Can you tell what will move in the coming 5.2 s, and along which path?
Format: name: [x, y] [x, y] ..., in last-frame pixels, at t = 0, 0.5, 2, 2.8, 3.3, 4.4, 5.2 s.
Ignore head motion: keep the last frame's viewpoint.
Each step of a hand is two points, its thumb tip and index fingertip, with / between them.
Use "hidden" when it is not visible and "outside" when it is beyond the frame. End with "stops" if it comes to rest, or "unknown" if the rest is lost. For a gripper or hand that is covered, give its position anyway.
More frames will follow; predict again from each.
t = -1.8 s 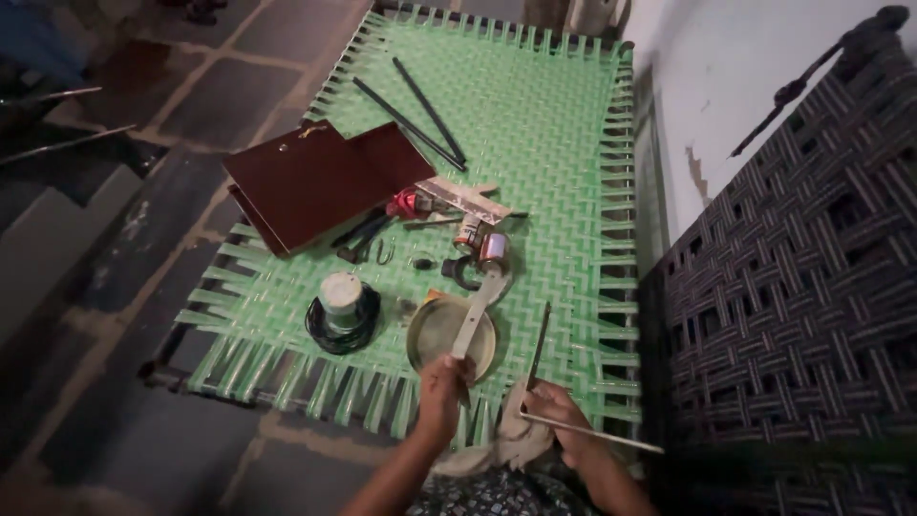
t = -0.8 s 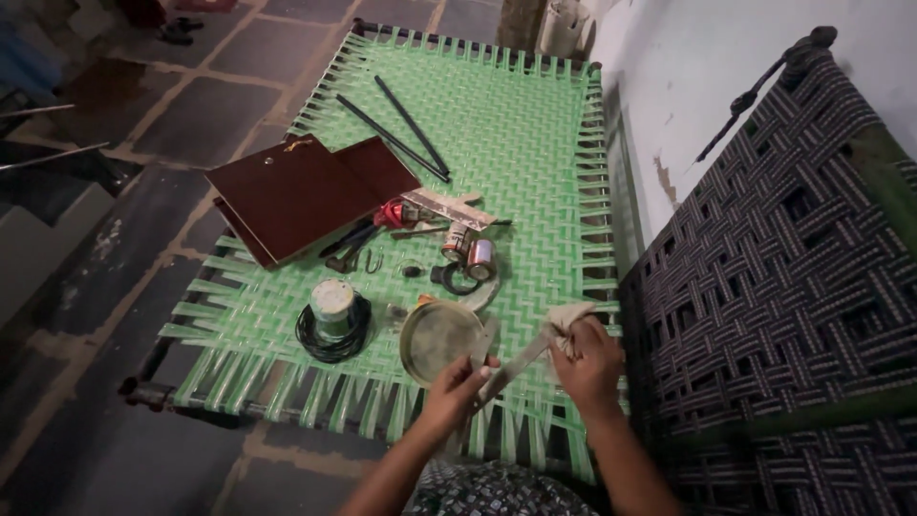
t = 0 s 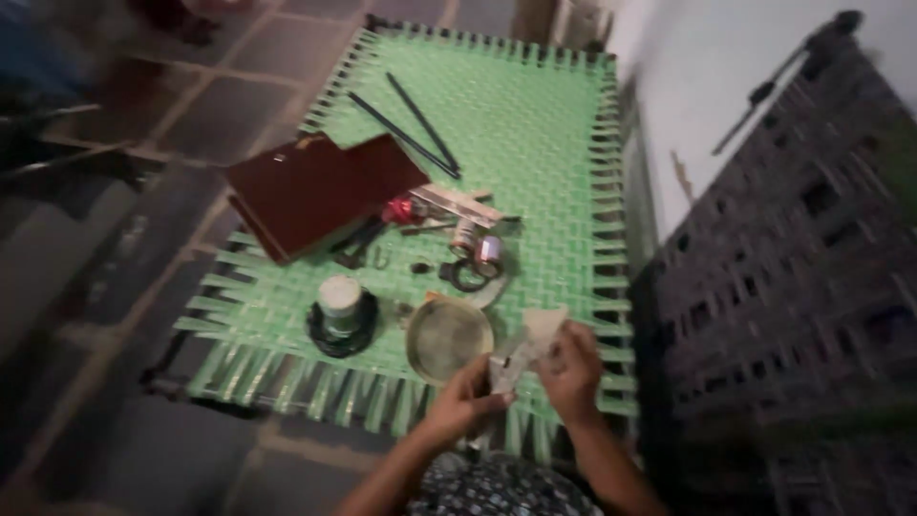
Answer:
metal L-shaped bracket: [499, 376] [494, 355] [482, 372] [460, 383] [481, 343] [447, 381] [459, 359]
metal L-shaped bracket: [521, 361] [528, 333] [498, 341] [477, 363] [499, 348] [460, 383] [471, 372]
beige cloth rag: [545, 330] [526, 358] [520, 385] [611, 365] [459, 375] [558, 341] [539, 368]
left hand: [510, 400]/[514, 367] [503, 387]/[497, 372] [475, 378]/[489, 365] [478, 389]/[473, 382] [449, 378]/[464, 387] [416, 388]/[419, 411] [405, 377]/[407, 376]
right hand: [533, 355]/[544, 350] [518, 353]/[521, 355] [499, 389]/[517, 373] [651, 337]/[648, 322] [479, 399]/[470, 377] [567, 320]/[568, 307] [570, 339]/[548, 336]

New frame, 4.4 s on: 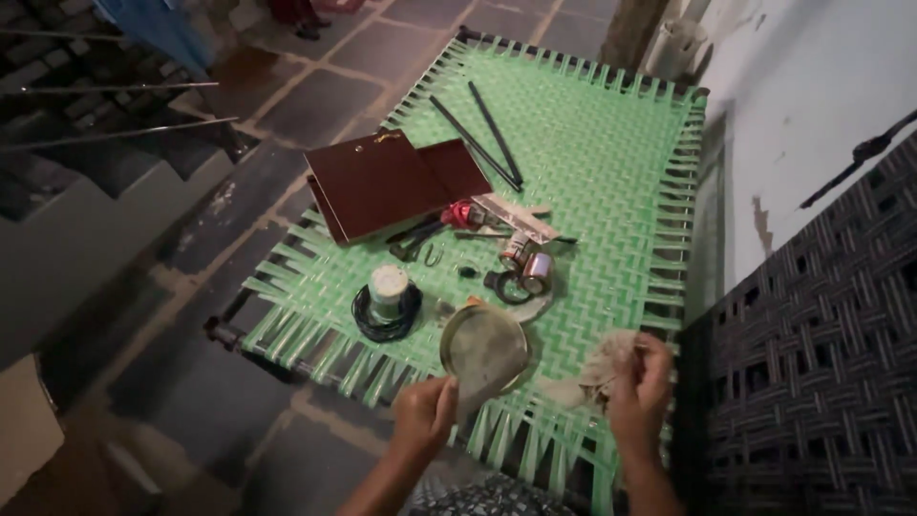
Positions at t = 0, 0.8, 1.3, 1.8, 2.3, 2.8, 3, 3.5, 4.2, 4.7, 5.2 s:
metal L-shaped bracket: [481, 381] [498, 364] [513, 358] [463, 322] [430, 315] [436, 314] [488, 323] [477, 311] [508, 306] [476, 353] [503, 309]
metal L-shaped bracket: [493, 387] [506, 379] [506, 371] [471, 319] [437, 320] [443, 318] [493, 334] [482, 315] [515, 309] [480, 365] [510, 312]
beige cloth rag: [602, 370] [578, 396] [493, 383] [471, 365] [517, 380] [544, 439] [512, 400] [506, 417] [486, 340] [560, 425] [498, 375]
left hand: [451, 380]/[449, 404] [442, 368]/[444, 368] [449, 344]/[481, 351] [407, 333]/[442, 339] [376, 322]/[411, 354] [376, 317]/[412, 350] [423, 318]/[470, 331] [428, 331]/[467, 341] [468, 323]/[497, 322] [455, 312]/[485, 309] [465, 319]/[504, 320]
right hand: [615, 351]/[619, 339] [617, 373]/[593, 366] [509, 374]/[501, 363] [482, 421]/[478, 410] [523, 378]/[519, 353] [553, 425]/[546, 406] [512, 407]/[513, 385] [507, 432]/[504, 405] [487, 378]/[492, 343] [571, 439]/[546, 402] [519, 442]/[504, 411]

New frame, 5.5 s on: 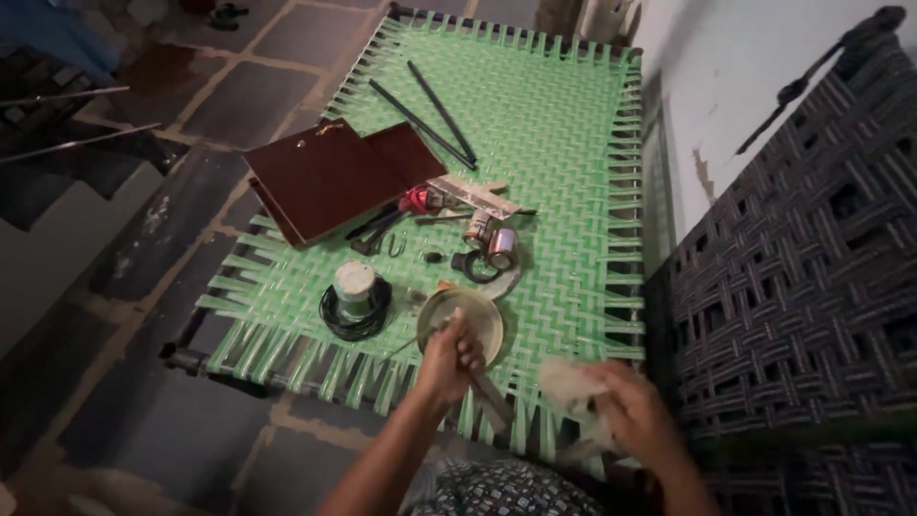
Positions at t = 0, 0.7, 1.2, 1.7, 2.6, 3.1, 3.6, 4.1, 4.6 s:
metal L-shaped bracket: [480, 387] [503, 385] [531, 337] [499, 354] [545, 336] [503, 372] [537, 350] [493, 362] [529, 347]
metal L-shaped bracket: [486, 397] [507, 388] [548, 340] [503, 357] [555, 339] [507, 376] [543, 353] [498, 365] [539, 350]
beige cloth rag: [573, 390] [546, 358] [500, 355] [551, 328] [517, 349] [575, 386] [505, 375] [558, 399] [515, 419]
left hand: [454, 317]/[463, 335] [499, 433]/[486, 427] [504, 408]/[502, 391] [501, 391]/[480, 389] [511, 392]/[507, 386] [487, 402]/[484, 404] [493, 408]/[501, 397] [470, 394]/[466, 401] [508, 396]/[498, 399]
right hand: [590, 405]/[574, 389] [572, 353]/[556, 327] [528, 385]/[508, 350] [559, 369]/[563, 327] [531, 410]/[517, 367] [591, 384]/[585, 349] [515, 410]/[501, 374] [575, 381]/[560, 374] [528, 389]/[520, 381]

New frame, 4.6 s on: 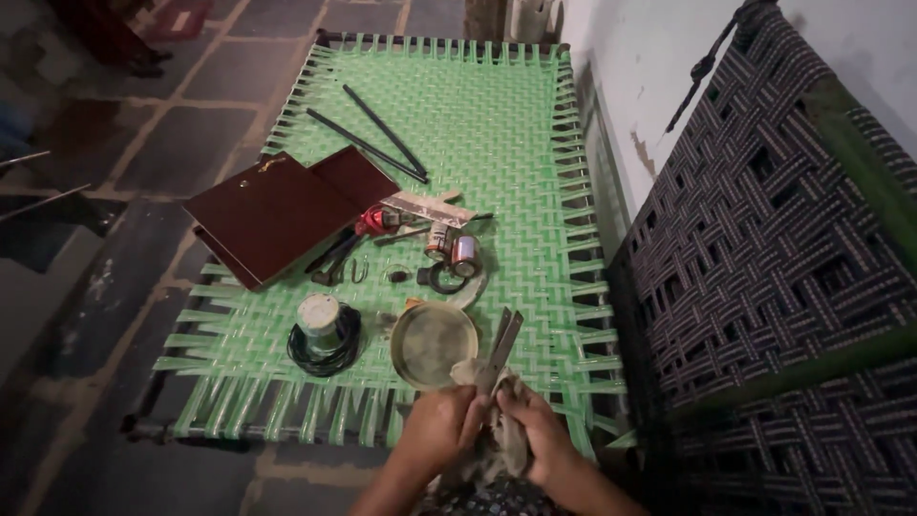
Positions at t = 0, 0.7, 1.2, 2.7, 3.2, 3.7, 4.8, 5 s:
metal L-shaped bracket: [496, 350] [453, 359] [456, 370] [426, 345] [472, 322] [443, 334] [429, 347] [427, 348]
metal L-shaped bracket: [506, 351] [462, 361] [460, 372] [444, 348] [496, 339] [460, 351] [449, 357] [448, 358]
beige cloth rag: [494, 423] [608, 349] [519, 297] [563, 325] [447, 371] [512, 334] [421, 351] [453, 319]
left hand: [483, 402]/[473, 406] [433, 411]/[415, 425] [424, 412]/[415, 432] [421, 397]/[412, 418] [445, 406]/[425, 407] [426, 393]/[407, 405] [410, 376]/[424, 398] [414, 375]/[427, 407]
right hand: [503, 391]/[493, 383] [600, 347]/[591, 318] [528, 325]/[520, 291] [575, 313]/[586, 281] [463, 404]/[443, 382] [513, 300]/[492, 277] [447, 367]/[433, 339] [462, 328]/[455, 305]

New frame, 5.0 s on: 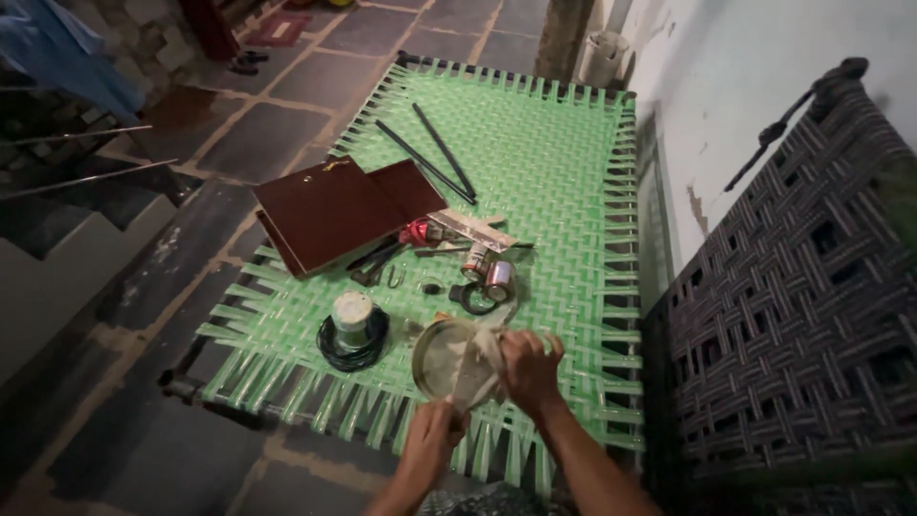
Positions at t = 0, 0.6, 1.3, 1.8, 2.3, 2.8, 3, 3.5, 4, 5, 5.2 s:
metal L-shaped bracket: [464, 376] [504, 374] [454, 346] [419, 324] [470, 474] [529, 430] [546, 415] [548, 417] [550, 382] stops
metal L-shaped bracket: [483, 390] [516, 383] [467, 348] [423, 327] [473, 479] [534, 434] [551, 419] [553, 420] [554, 384] stops
beige cloth rag: [494, 351] [571, 393] [583, 366] [493, 403] [581, 484] [534, 476] [546, 477] [568, 477] [603, 460] [487, 366] [480, 328]
round shallow metal pan: [454, 361] [454, 361] [454, 361] [454, 361] [454, 361] [454, 361] [454, 361] [454, 361] [476, 373] [464, 405] [464, 405]
left hand: [447, 400]/[454, 434] [498, 428]/[470, 430] [442, 383]/[436, 391] [407, 372]/[424, 349] [468, 424]/[483, 439] [520, 406]/[522, 403] [518, 431]/[512, 422] [498, 469]/[496, 464] [486, 434]/[479, 428] [443, 368]/[439, 380] [436, 359]/[433, 362]
right hand: [501, 362]/[499, 338] [564, 404]/[580, 364] [595, 366]/[606, 337] [526, 412]/[513, 387] [585, 448]/[568, 449] [546, 463]/[544, 454] [570, 441]/[570, 434] [582, 464]/[586, 462] [604, 428]/[601, 429] [496, 362]/[498, 351] [489, 323]/[497, 310]

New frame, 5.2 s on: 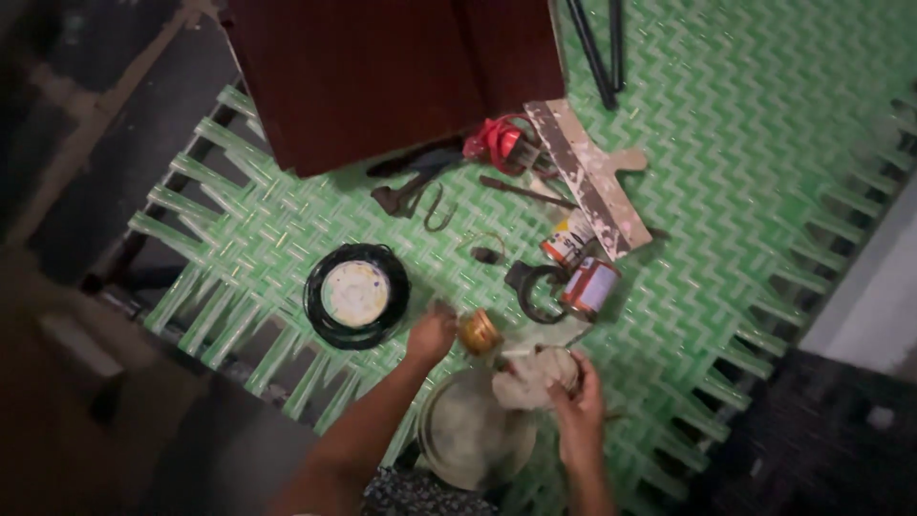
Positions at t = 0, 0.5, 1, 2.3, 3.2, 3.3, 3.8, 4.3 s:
beige cloth rag: [534, 377] [488, 346] [487, 349] outside outside outside outside outside
blue-handled pliers: [418, 158] [418, 158] [419, 155] outside outside outside outside outside
left hand: [459, 327]/[453, 322] [440, 231]/[430, 205] [429, 191]/[433, 172] outside outside outside outside outside
right hand: [550, 383]/[569, 352] [514, 362]/[525, 339] [510, 371]/[520, 348] outside outside outside outside outside

